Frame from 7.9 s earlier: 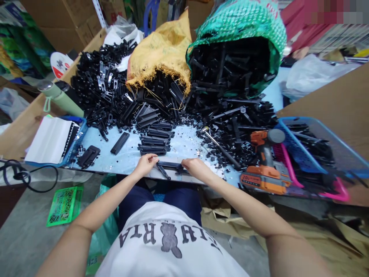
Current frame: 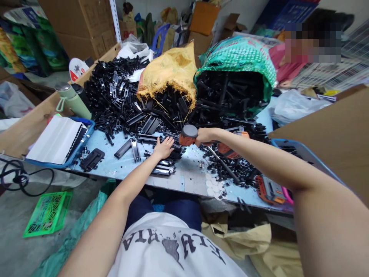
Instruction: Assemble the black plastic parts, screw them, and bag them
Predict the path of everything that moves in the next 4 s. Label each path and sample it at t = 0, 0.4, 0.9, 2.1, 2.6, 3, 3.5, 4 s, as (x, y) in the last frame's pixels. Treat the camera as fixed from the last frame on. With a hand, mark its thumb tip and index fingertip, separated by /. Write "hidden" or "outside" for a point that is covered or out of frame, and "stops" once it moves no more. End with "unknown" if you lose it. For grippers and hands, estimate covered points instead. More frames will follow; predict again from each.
orange cordless drill: (208, 138) (205, 144) (201, 146) (230, 179) (262, 179) (257, 174) stops
left hand: (174, 149)/(175, 142) (175, 158)/(173, 149) (175, 175)/(169, 158) (170, 175)/(170, 171) (171, 174)/(172, 172) (161, 174)/(160, 170) (159, 176)/(160, 180) (154, 169)/(156, 172)
right hand: (197, 147)/(196, 145) (194, 152)/(194, 150) (189, 158)/(189, 155) (217, 181)/(214, 172) (253, 166)/(258, 169) (258, 160)/(273, 162) (179, 140)/(175, 136) (175, 148)/(173, 140)

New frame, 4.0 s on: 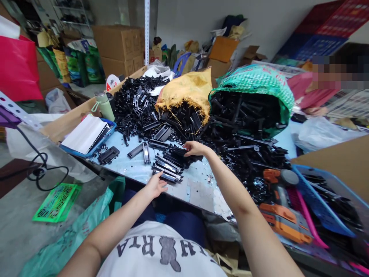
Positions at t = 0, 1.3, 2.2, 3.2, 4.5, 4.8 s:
batch of black plastic assemblies: (172, 163) (114, 226) hidden hidden hidden hidden
teal plastic sack: (89, 223) (89, 223) outside (97, 222) (105, 205) (105, 205)
left hand: (163, 171)/(163, 176) (104, 213)/(109, 213) (72, 233)/(54, 228) (105, 181)/(102, 181) (163, 178)/(162, 177) (164, 178)/(163, 177)
right hand: (185, 156)/(183, 149) (101, 222)/(110, 211) (106, 209)/(101, 194) (137, 205)/(139, 204) (192, 191)/(188, 181) (198, 186)/(204, 181)

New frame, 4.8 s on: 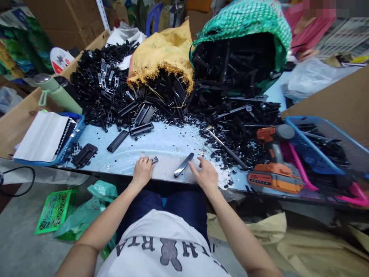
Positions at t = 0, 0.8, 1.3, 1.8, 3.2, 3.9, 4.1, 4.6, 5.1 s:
black plastic channel piece: (184, 165) (181, 166) (182, 162) (177, 163) (172, 165) (163, 165) (162, 166) (163, 164) (167, 163)
short black plastic link: (153, 160) (167, 159) (169, 158) (168, 158) hidden hidden hidden hidden (162, 173)
long black plastic arm: hidden hidden hidden hidden (244, 110) (189, 173) (188, 172) (188, 165) (188, 167)
left hand: (154, 165)/(152, 163) (167, 159)/(169, 152) (171, 160)/(174, 150) (167, 161)/(173, 151) (165, 164)/(172, 157) (182, 181)/(178, 164) (181, 179)/(176, 164) (178, 170)/(176, 159) (138, 141)/(140, 140)
right hand: (191, 164)/(196, 158) (178, 157)/(173, 150) (178, 158)/(173, 148) (175, 168)/(171, 154) (235, 108)/(235, 107) (187, 178)/(190, 175) (188, 176)/(191, 173) (187, 170)/(190, 167) (186, 129)/(184, 126)

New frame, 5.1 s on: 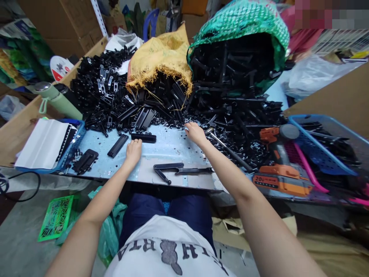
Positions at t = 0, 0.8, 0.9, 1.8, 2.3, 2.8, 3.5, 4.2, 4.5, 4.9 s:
black plastic channel piece: (168, 166) (169, 166) (169, 166) (169, 166) (169, 168) (167, 170) (173, 169) (182, 192) (162, 159) (165, 135)
long black plastic arm: (193, 171) (193, 171) (193, 171) (186, 173) (186, 175) (197, 178) (187, 176) hidden hidden hidden
left hand: (138, 145)/(141, 144) (156, 164)/(154, 167) (158, 163)/(156, 164) (158, 167)/(156, 161) (154, 168)/(158, 164) (162, 177)/(158, 179) (175, 177)/(173, 166) (175, 198)/(179, 172) (171, 166)/(171, 151) (156, 129)/(154, 121)
right hand: (187, 131)/(184, 129) (186, 163)/(183, 163) (187, 163)/(184, 165) (186, 175)/(180, 164) (186, 179)/(182, 167) (158, 174)/(153, 165) (187, 179)/(198, 176) (173, 155)/(157, 151) (187, 124)/(182, 126) (184, 113)/(189, 106)

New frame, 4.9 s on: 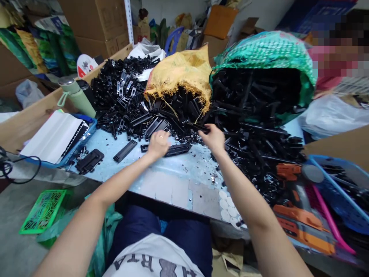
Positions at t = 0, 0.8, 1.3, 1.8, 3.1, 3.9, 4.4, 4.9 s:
black plastic channel piece: (200, 128) (192, 181) (196, 185) (186, 182) (169, 185) (179, 183) stops
short black plastic link: hidden (171, 164) (187, 173) hidden hidden (170, 188) stops
long black plastic arm: hidden hidden hidden hidden (201, 199) (210, 201) stops
left hand: (168, 141)/(167, 133) (173, 168)/(172, 161) (187, 180)/(190, 170) (180, 186)/(187, 174) (186, 200)/(183, 187) (183, 139)/(183, 140) (164, 175)/(164, 174) (168, 178)/(170, 175)
right hand: (200, 131)/(205, 124) (192, 172)/(187, 166) (194, 182)/(190, 167) (212, 155)/(209, 148) (194, 200)/(194, 193) (203, 156)/(200, 154) (201, 154)/(199, 152) (200, 184)/(200, 184)

